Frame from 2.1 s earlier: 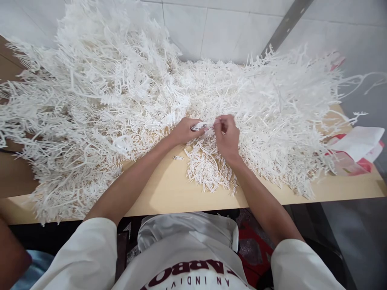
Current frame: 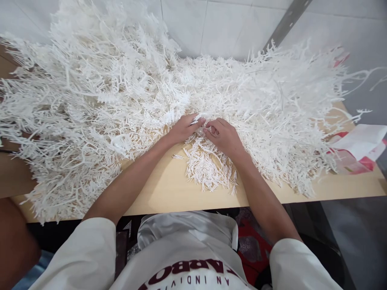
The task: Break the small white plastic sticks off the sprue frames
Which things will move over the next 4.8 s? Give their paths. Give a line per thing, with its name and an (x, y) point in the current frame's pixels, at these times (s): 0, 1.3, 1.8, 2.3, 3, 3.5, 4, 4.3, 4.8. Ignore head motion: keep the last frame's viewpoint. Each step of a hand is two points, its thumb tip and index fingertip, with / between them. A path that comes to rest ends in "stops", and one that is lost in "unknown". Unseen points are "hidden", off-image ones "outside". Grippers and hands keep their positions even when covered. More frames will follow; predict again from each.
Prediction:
white branching plastic sprue frame: (203, 125) (200, 127) (197, 119) (196, 119) (206, 124) (207, 126) (199, 120) (206, 125) (205, 126)
left hand: (207, 119)/(197, 127) (208, 121)/(194, 126) (202, 110)/(198, 120) (202, 112)/(198, 121) (199, 121)/(204, 121) (207, 123)/(205, 124) (201, 115)/(201, 117) (207, 126)/(204, 124) (206, 125)/(200, 129)
right hand: (205, 131)/(205, 129) (203, 136)/(211, 144) (221, 119)/(220, 114) (206, 126)/(205, 128) (209, 123)/(206, 122) (213, 124)/(209, 126) (208, 128)/(203, 129) (208, 124)/(209, 122) (205, 132)/(203, 128)

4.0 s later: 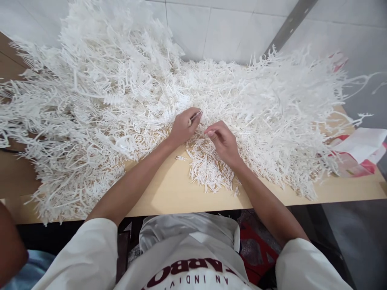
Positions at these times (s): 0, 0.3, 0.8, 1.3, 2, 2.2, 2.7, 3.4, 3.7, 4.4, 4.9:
white branching plastic sprue frame: (202, 122) (209, 127) (208, 128) (208, 125) (210, 136) (211, 136) (197, 124) (208, 128) (210, 131) (210, 135) (204, 127)
left hand: (204, 117)/(204, 119) (210, 128)/(207, 126) (209, 127)/(203, 131) (206, 125)/(205, 125) (206, 133)/(208, 132) (203, 131)/(208, 132) (194, 113)/(196, 116) (205, 128)/(205, 126) (207, 132)/(208, 130) (207, 132)/(206, 134) (204, 120)/(202, 124)
right hand: (211, 130)/(206, 131) (211, 126)/(212, 124) (208, 134)/(206, 130) (210, 128)/(209, 124) (215, 137)/(218, 141) (213, 142)/(218, 144) (207, 158)/(211, 162) (210, 130)/(208, 127) (211, 133)/(210, 132) (212, 137)/(214, 143) (207, 132)/(215, 141)

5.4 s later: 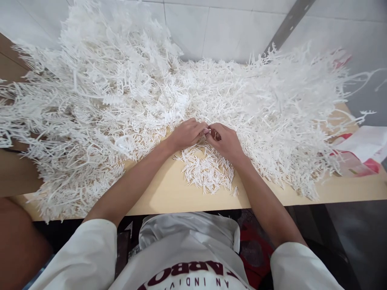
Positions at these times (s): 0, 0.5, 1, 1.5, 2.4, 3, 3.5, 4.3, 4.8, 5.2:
white branching plastic sprue frame: (207, 130) (205, 132) (205, 130) (199, 124) (197, 125) (194, 121) (199, 124) (204, 121) (206, 125) (204, 121)
left hand: (205, 130)/(203, 132) (205, 128)/(200, 131) (204, 127)/(201, 128) (196, 119)/(197, 121) (197, 118)/(196, 121) (193, 112)/(194, 115) (199, 123)/(200, 118) (206, 127)/(200, 118) (205, 130)/(204, 121) (201, 120)/(200, 119)
right hand: (208, 133)/(209, 135) (208, 133)/(210, 141) (207, 132)/(209, 137) (209, 131)/(204, 124) (202, 133)/(200, 126) (192, 149)/(194, 153) (199, 133)/(199, 127) (221, 116)/(216, 117) (205, 126)/(207, 117) (206, 125)/(206, 121)

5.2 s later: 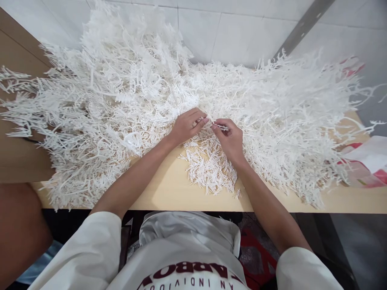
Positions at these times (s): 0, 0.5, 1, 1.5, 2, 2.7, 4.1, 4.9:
white branching plastic sprue frame: (210, 122) (212, 127) (211, 129) (210, 129) (209, 127) (209, 130) (209, 130) (208, 126)
left hand: (208, 121)/(206, 121) (207, 125)/(207, 128) (210, 130)/(208, 130) (209, 128)/(205, 130) (208, 124)/(207, 124) (206, 126)/(209, 127) (208, 122)/(204, 122) (212, 127)/(206, 122)
right hand: (213, 126)/(213, 123) (210, 129)/(211, 126) (211, 128)/(211, 128) (211, 130)/(216, 136) (219, 127)/(223, 129) (211, 130)/(209, 131) (209, 133)/(212, 141) (214, 126)/(213, 130)

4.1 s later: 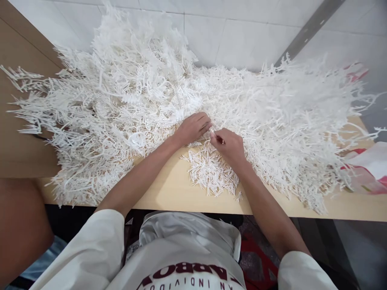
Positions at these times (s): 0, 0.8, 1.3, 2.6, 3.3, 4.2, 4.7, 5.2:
left hand: (210, 124)/(207, 124) (215, 128)/(209, 123) (209, 129)/(211, 123) (211, 130)/(212, 130) (205, 132)/(206, 135) (211, 130)/(209, 132) (205, 128)/(205, 131) (209, 129)/(213, 130)
right hand: (212, 135)/(214, 143) (216, 128)/(215, 132) (213, 133)/(215, 138) (213, 132)/(214, 136) (217, 137)/(219, 144) (217, 128)/(214, 134) (215, 140)/(218, 144) (217, 131)/(218, 132)

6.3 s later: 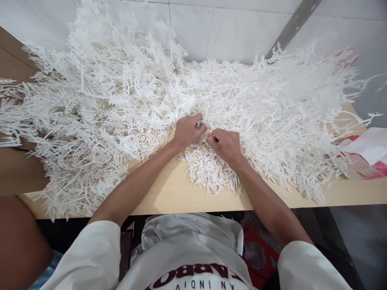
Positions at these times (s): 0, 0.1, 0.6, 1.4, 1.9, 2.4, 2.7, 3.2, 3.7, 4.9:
white branching plastic sprue frame: (204, 129) (207, 129) (209, 127) (208, 124) (214, 122) (212, 124) (210, 122) (206, 116) (193, 99) (192, 113)
left hand: (204, 125)/(200, 129) (206, 125)/(202, 128) (214, 131)/(210, 123) (207, 120)/(202, 127) (211, 128)/(211, 128) (209, 126)/(204, 131) (203, 112)/(199, 120) (201, 115)/(200, 103) (178, 94)/(186, 71) unknown
right hand: (213, 133)/(216, 143) (213, 130)/(218, 142) (213, 125)/(215, 131) (211, 129)/(215, 137) (214, 124)/(211, 125) (213, 127)/(211, 132) (225, 123)/(218, 122) (220, 122)/(223, 104) (240, 115)/(238, 109) (214, 133)/(208, 115)

